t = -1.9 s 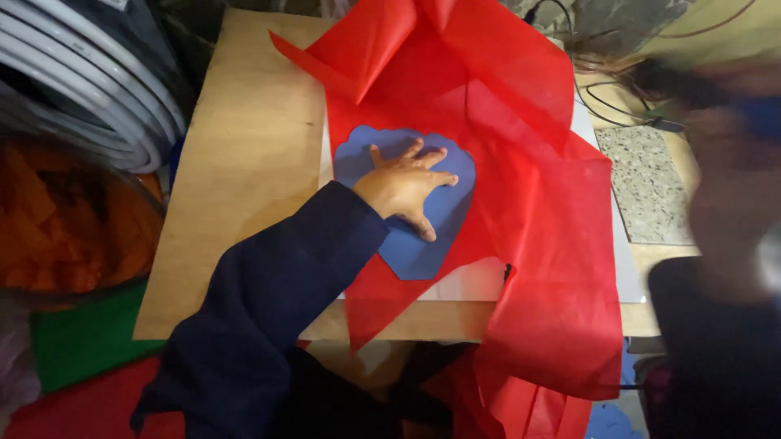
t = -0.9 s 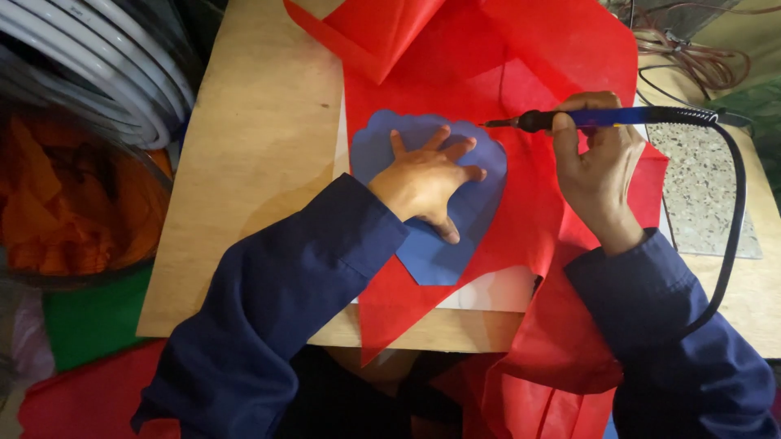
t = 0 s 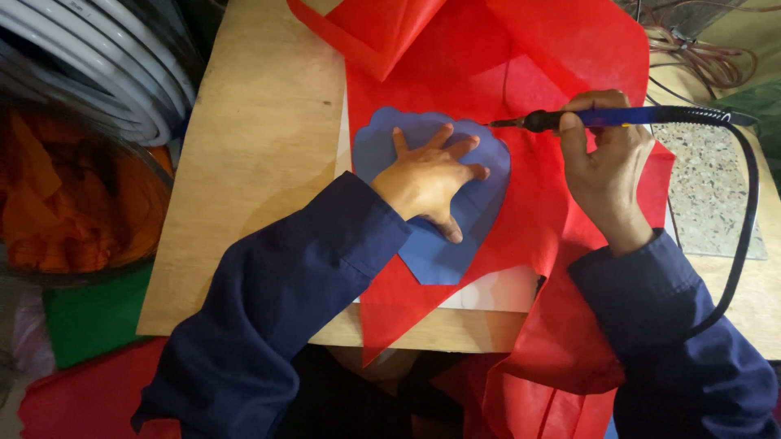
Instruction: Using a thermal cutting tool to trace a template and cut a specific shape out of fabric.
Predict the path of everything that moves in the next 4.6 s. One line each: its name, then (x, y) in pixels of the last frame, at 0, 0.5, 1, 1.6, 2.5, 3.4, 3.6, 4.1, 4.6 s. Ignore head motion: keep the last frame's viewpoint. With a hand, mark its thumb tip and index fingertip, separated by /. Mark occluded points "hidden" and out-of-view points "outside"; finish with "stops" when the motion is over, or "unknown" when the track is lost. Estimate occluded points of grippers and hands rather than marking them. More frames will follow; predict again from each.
blue and black soldering iron: (592, 118) (596, 123) (598, 130) (603, 131) (587, 127) (594, 128) (596, 132) (600, 136) (583, 130)
right hand: (571, 114)/(570, 116) (574, 120)/(573, 117) (576, 127)/(575, 123) (582, 130)/(582, 124) (564, 120)/(562, 118) (576, 124)/(573, 122) (576, 126)/(575, 124) (586, 135)/(582, 128) (565, 122)/(565, 117)

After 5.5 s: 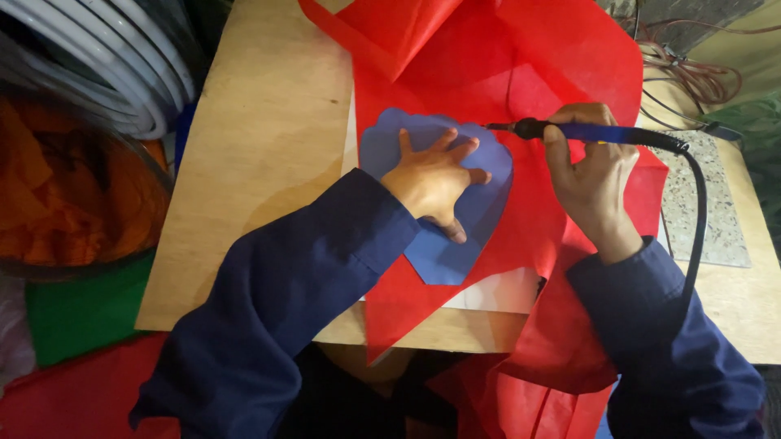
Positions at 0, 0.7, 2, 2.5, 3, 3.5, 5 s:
blue and black soldering iron: (574, 130) (557, 116) (546, 122) (552, 120) (562, 120) (577, 121) (538, 113)
left hand: (459, 245)/(485, 183) (461, 247)/(486, 181) (462, 245)/(486, 181) (461, 247)/(486, 181) (461, 246)/(486, 181) (461, 248)/(487, 180) (464, 243)/(474, 163)
right hand: (556, 125)/(557, 122) (537, 110)/(544, 107) (524, 117)/(531, 116) (529, 113)/(535, 114) (543, 113)/(548, 112) (557, 115)/(561, 112) (516, 106)/(520, 106)

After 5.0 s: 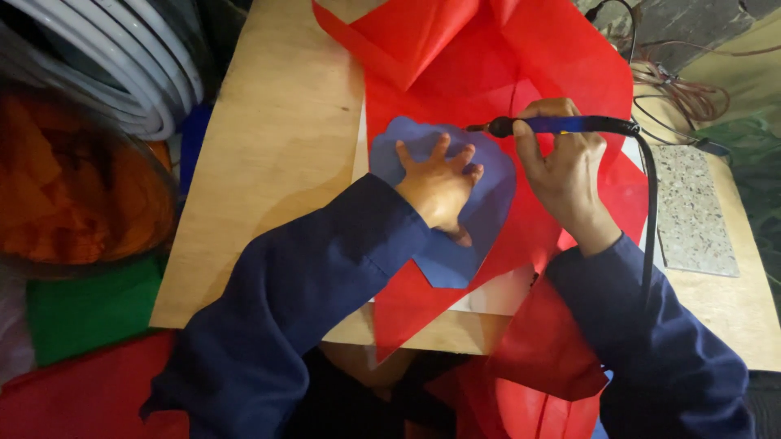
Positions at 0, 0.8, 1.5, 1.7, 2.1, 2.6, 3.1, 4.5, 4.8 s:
blue and black soldering iron: (543, 124) (529, 118) (520, 116) (518, 115) (513, 116) (512, 117) (524, 116) (545, 100) (524, 106)
right hand: (522, 117)/(526, 117) (505, 112)/(510, 111) (498, 112)/(502, 109) (495, 112)/(501, 108) (489, 111)/(494, 106) (488, 112)/(493, 110) (502, 110)/(507, 107) (528, 94)/(529, 95) (500, 104)/(505, 101)

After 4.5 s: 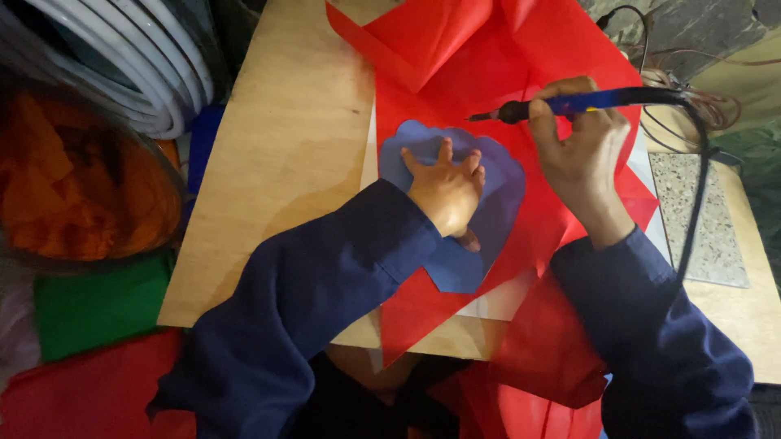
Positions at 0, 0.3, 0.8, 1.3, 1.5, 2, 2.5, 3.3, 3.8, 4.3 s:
blue and black soldering iron: (558, 106) (536, 111) (528, 115) (521, 116) (518, 116) (512, 117) (517, 115) (536, 112) (518, 125) (516, 126)
left hand: (478, 255)/(481, 166) (472, 247)/(477, 170) (471, 249)/(476, 175) (468, 252)/(480, 175) (468, 252)/(479, 175) (468, 252)/(479, 177) (468, 251)/(478, 175) (471, 248)/(465, 171) stops
right hand: (541, 99)/(541, 101) (512, 109)/(517, 106) (503, 113)/(508, 110) (498, 112)/(503, 109) (493, 113)/(500, 110) (487, 113)/(492, 110) (493, 111)/(498, 108) (513, 108)/(520, 105) (493, 123)/(501, 118) (491, 121)/(497, 120)

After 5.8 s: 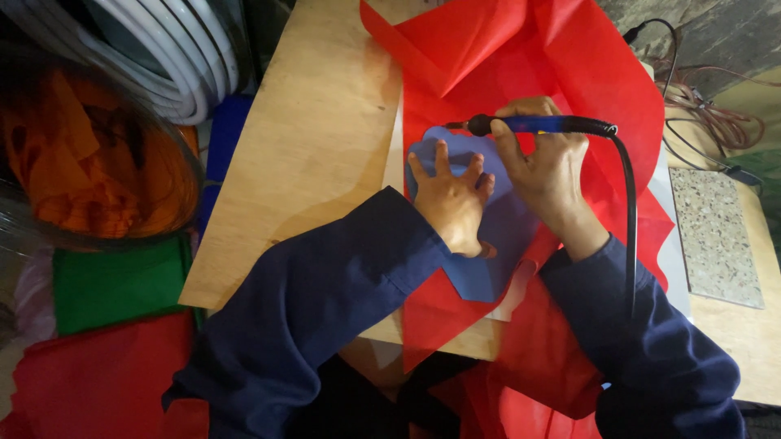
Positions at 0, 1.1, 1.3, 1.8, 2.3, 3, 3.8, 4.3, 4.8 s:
blue and black soldering iron: (521, 124) (511, 127) (510, 128) (508, 131) (509, 134) (510, 128) (522, 120) (535, 120) (542, 121)
right hand: (496, 119)/(505, 115) (486, 121)/(492, 115) (486, 121)/(491, 117) (482, 127)/(490, 121) (483, 129)/(489, 125) (487, 121)/(492, 119) (498, 114)/(505, 113) (511, 117)/(515, 115) (519, 116)/(522, 115)

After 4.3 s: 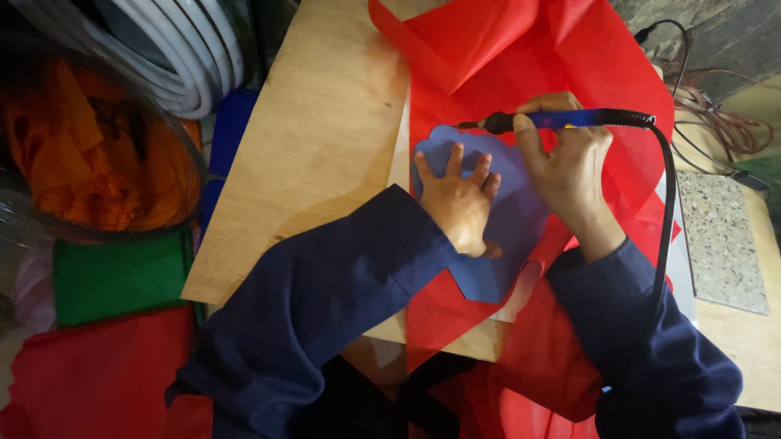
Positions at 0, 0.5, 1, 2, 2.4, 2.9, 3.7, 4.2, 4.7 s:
blue and black soldering iron: (544, 119) (552, 121) (555, 120) (519, 129) (518, 133) (512, 137) (504, 141) (500, 148) (499, 157)
left hand: (499, 252)/(495, 177) (499, 252)/(495, 177) (500, 252)/(493, 177) (498, 254)/(492, 178) (499, 252)/(493, 179) (498, 252)/(492, 179) (497, 255)/(489, 192) (495, 270)/(492, 205) (493, 271)/(490, 203)
right hand: (521, 116)/(525, 115) (528, 115)/(532, 114) (533, 115)/(536, 112) (493, 123)/(500, 117) (493, 129)/(501, 123) (486, 130)/(492, 126) (479, 134)/(484, 129) (474, 143)/(479, 138) (470, 150)/(475, 145)

